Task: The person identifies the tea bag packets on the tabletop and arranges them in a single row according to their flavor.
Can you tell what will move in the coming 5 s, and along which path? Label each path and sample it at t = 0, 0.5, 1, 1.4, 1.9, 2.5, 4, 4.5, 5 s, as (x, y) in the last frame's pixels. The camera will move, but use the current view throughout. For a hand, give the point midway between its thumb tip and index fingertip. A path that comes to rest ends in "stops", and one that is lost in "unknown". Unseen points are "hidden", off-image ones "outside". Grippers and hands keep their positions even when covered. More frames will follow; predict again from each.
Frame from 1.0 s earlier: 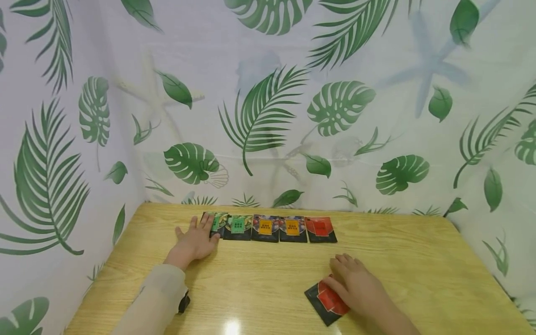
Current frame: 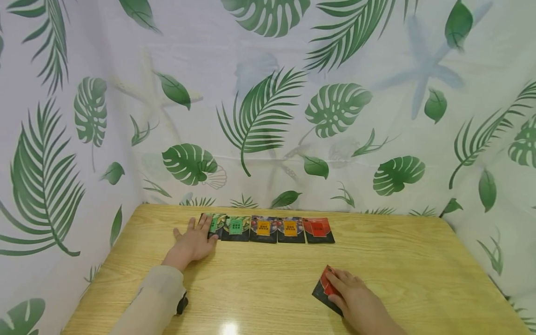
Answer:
red and black tea bag packet: (332, 290) (344, 273) (350, 264) (352, 253) (351, 243) (346, 237) (344, 232) stops
right hand: (330, 276) (343, 261) (349, 252) (351, 243) (350, 232) (346, 227) (345, 221) stops

